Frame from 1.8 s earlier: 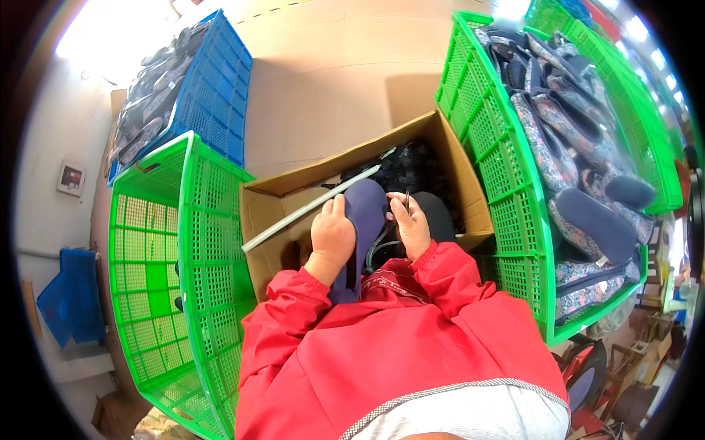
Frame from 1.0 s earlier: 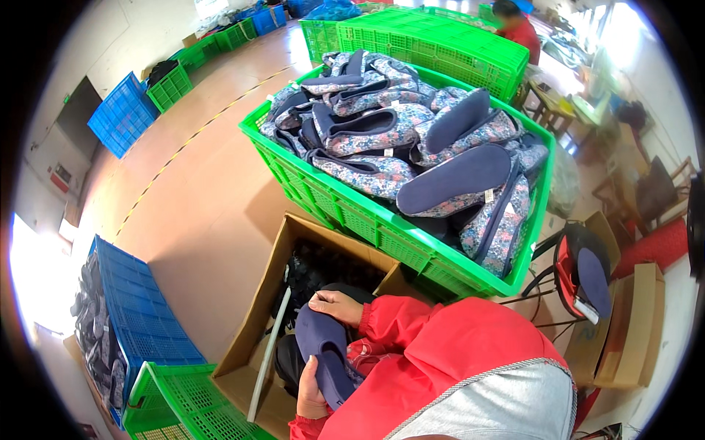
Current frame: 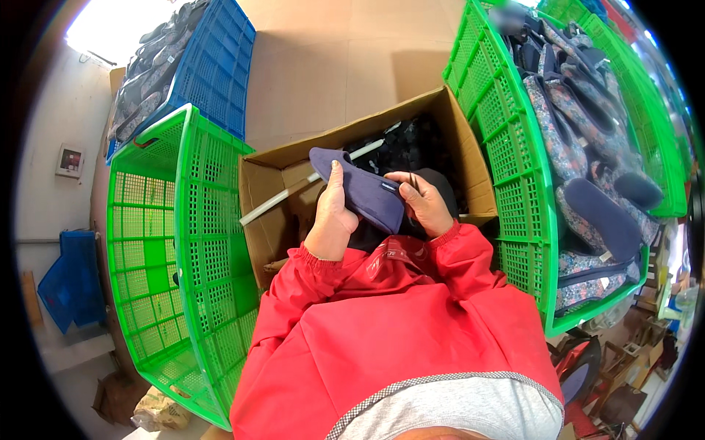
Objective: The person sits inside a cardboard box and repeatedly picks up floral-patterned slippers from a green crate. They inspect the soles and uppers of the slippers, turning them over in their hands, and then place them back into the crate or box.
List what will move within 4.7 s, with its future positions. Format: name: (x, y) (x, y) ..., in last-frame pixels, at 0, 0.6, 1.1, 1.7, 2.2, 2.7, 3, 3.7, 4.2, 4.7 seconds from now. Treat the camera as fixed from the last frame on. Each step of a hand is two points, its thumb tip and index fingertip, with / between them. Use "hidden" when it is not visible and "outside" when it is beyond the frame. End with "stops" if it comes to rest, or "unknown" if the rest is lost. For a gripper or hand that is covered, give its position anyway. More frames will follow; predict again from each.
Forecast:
navy slipper with floral lining: (361, 192) (356, 187) (352, 168) (376, 194) (249, 154) hidden hidden hidden hidden hidden
loop-handled scissors: (414, 189) (418, 192) (403, 217) (436, 211) (437, 201) (437, 204) (428, 203) (420, 203) stops
left hand: (334, 161)/(353, 168) (341, 167)/(342, 165) (376, 191)/(364, 174) (324, 191)/(337, 186) (224, 193)/(233, 187) (278, 186)/(282, 174) (315, 188)/(319, 175) (340, 191)/(344, 179) stops
right hand: (402, 184)/(391, 180) (411, 183)/(406, 181) (410, 187)/(393, 192) (463, 173)/(450, 176) (450, 175)/(441, 177) (446, 180)/(441, 182) (437, 186)/(435, 188) (429, 188)/(419, 187) stops

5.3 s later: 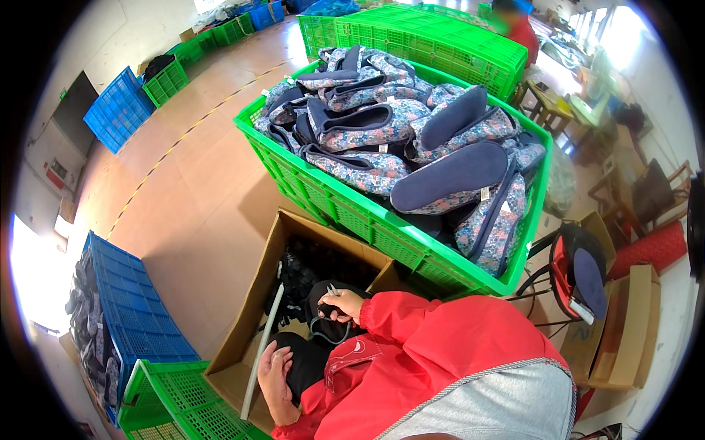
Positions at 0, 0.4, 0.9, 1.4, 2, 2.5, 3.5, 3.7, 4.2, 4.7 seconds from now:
floral slipper with navy sole and navy reverse side: (453, 118) (453, 118) (453, 118) (456, 116) (424, 207) (310, 356) (317, 389) (320, 386) (321, 395) (323, 399)
loop-handled scissors: (332, 308) (332, 311) (330, 305) hidden hidden (337, 310) (328, 348) (335, 323) (313, 344) (319, 330)
left hand: (277, 353)/(275, 343) (299, 336)/(296, 326) (371, 227)/(368, 207) (433, 142)/(426, 116) (378, 169)/(378, 158) (282, 316)/(277, 312) (308, 363)/(298, 355) (308, 363)/(297, 355) (307, 365)/(299, 354) (315, 355)/(314, 352)
right hand: (324, 298)/(320, 303) (323, 300)/(319, 306) (322, 306)/(319, 311) (323, 314)/(324, 320) (326, 312)/(329, 319) (329, 310)/(325, 314) (321, 358)/(327, 357) (320, 327)/(324, 331) (317, 355)/(313, 347) (318, 342)/(320, 338)

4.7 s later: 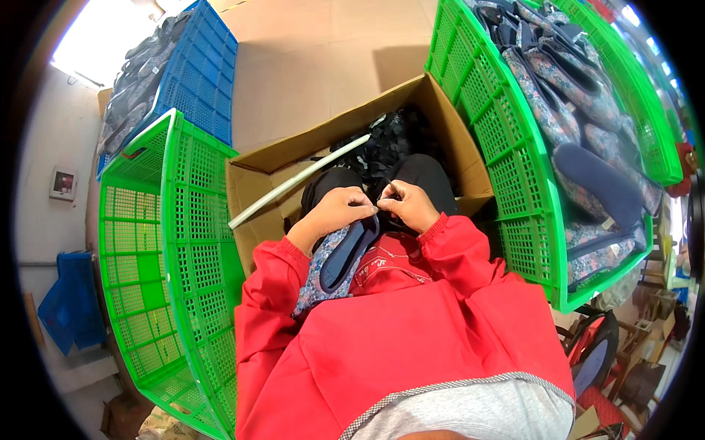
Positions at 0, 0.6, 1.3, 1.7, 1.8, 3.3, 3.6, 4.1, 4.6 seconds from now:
floral slipper with navy sole and navy reverse side: (336, 262) (338, 256) (341, 256) (341, 255) (341, 255) (344, 254) (341, 249) (341, 249) (350, 247)
loop-handled scissors: (392, 194) (399, 214) (384, 220) (385, 219) (385, 219) (385, 217) (384, 212) (395, 203) (386, 197)
small navy fabric scrap: hidden hidden (382, 201) (383, 200) (382, 199) (383, 197) (380, 159) hidden hidden
left hand: (369, 213)/(369, 210) (373, 203)/(372, 207) (375, 200)/(374, 203) (375, 198)/(376, 202) (375, 198)/(375, 202) (376, 197)/(376, 201) (375, 162)/(373, 167) (355, 191)/(346, 183) (361, 211)/(355, 207)
right hand: (381, 203)/(385, 202) (409, 204)/(400, 215) (383, 213)/(384, 220) (383, 212)/(383, 218) (382, 212)/(382, 218) (382, 210)/(381, 215) (386, 208)/(384, 213) (397, 197)/(393, 203) (381, 186)/(379, 190)

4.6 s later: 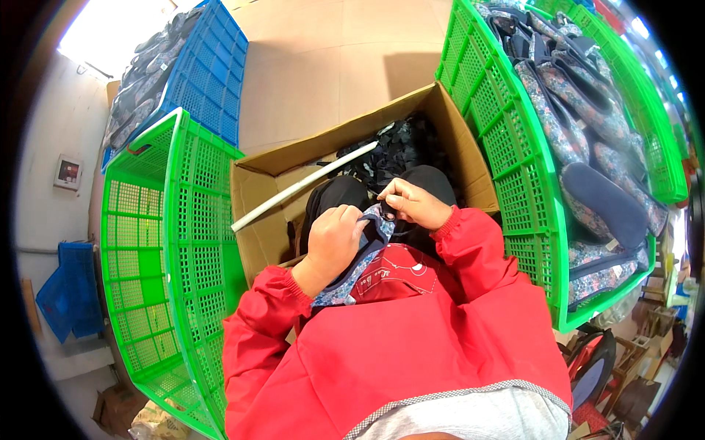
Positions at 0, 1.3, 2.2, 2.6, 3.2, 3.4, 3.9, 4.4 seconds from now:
floral slipper with navy sole and navy reverse side: (352, 258) (373, 245) (364, 225) (365, 223) (362, 243) (356, 259) (363, 266) (356, 248)
loop-handled scissors: (391, 209) (403, 208) (398, 175) (396, 168) (390, 196) (388, 201) (383, 215) (383, 218)
right hand: (386, 198)/(384, 202) (400, 208)/(398, 205) (378, 192)/(391, 156) (388, 183)/(391, 155) (384, 208)/(382, 195) (386, 224)/(375, 211) (384, 239)/(369, 233) (352, 210)/(344, 213)

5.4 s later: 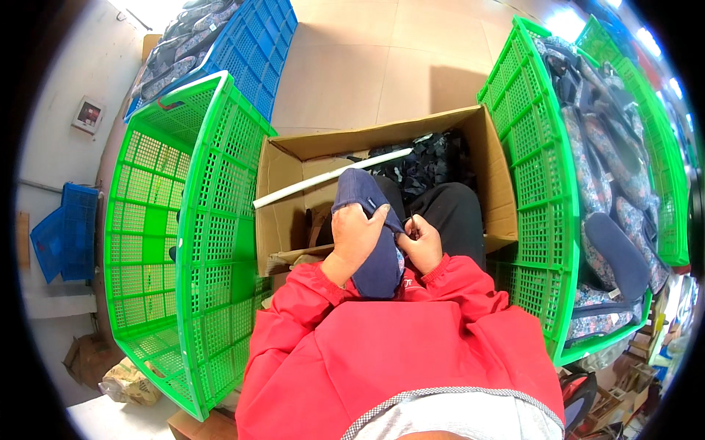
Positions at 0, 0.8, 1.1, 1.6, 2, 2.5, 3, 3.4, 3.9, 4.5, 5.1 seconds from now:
floral slipper with navy sole and navy reverse side: (371, 234) (370, 237) (368, 238) (373, 238) (375, 238) (378, 252) (380, 251) (381, 253) (379, 254) stops
loop-handled scissors: (412, 229) (404, 231) (404, 231) (416, 222) (400, 236) (398, 230) (402, 231) (405, 231) (399, 229) (399, 225) (394, 225)
left hand: (384, 209)/(363, 218) (343, 223)/(339, 218) (333, 221)/(329, 217) (368, 238)/(376, 210) (380, 243)/(391, 225) (378, 237)/(383, 232) (383, 241)/(387, 233) (381, 243)/(387, 235) (381, 241)/(385, 235) (386, 221)/(389, 190) (383, 210)/(383, 179)
right hand: (397, 236)/(408, 237) (397, 237)/(407, 236) (396, 237)/(405, 235) (401, 226)/(405, 214) (385, 247)/(384, 226) (386, 241)/(382, 221) (390, 236)/(384, 223) (392, 237)/(384, 226) (389, 234)/(381, 225) (393, 231)/(394, 206) (394, 230)/(390, 206)

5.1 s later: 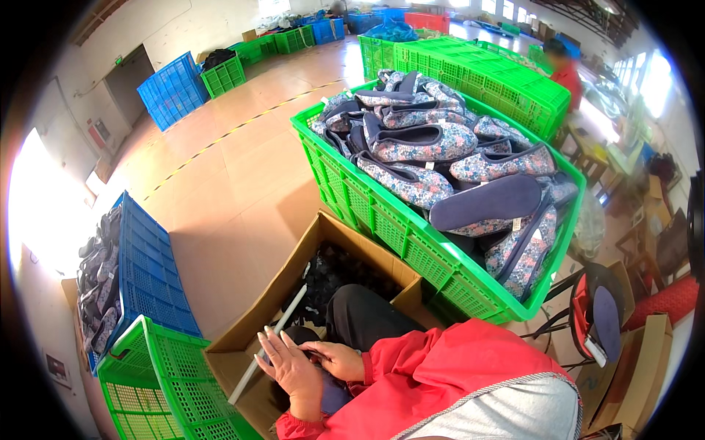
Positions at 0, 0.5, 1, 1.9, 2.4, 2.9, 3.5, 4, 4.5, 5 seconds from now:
left hand: (298, 352)/(280, 334) (296, 350)/(281, 333) (299, 352)/(282, 335) (297, 355)/(277, 336) (297, 355)/(278, 337) (304, 357)/(285, 338) (301, 360)/(279, 340) stops

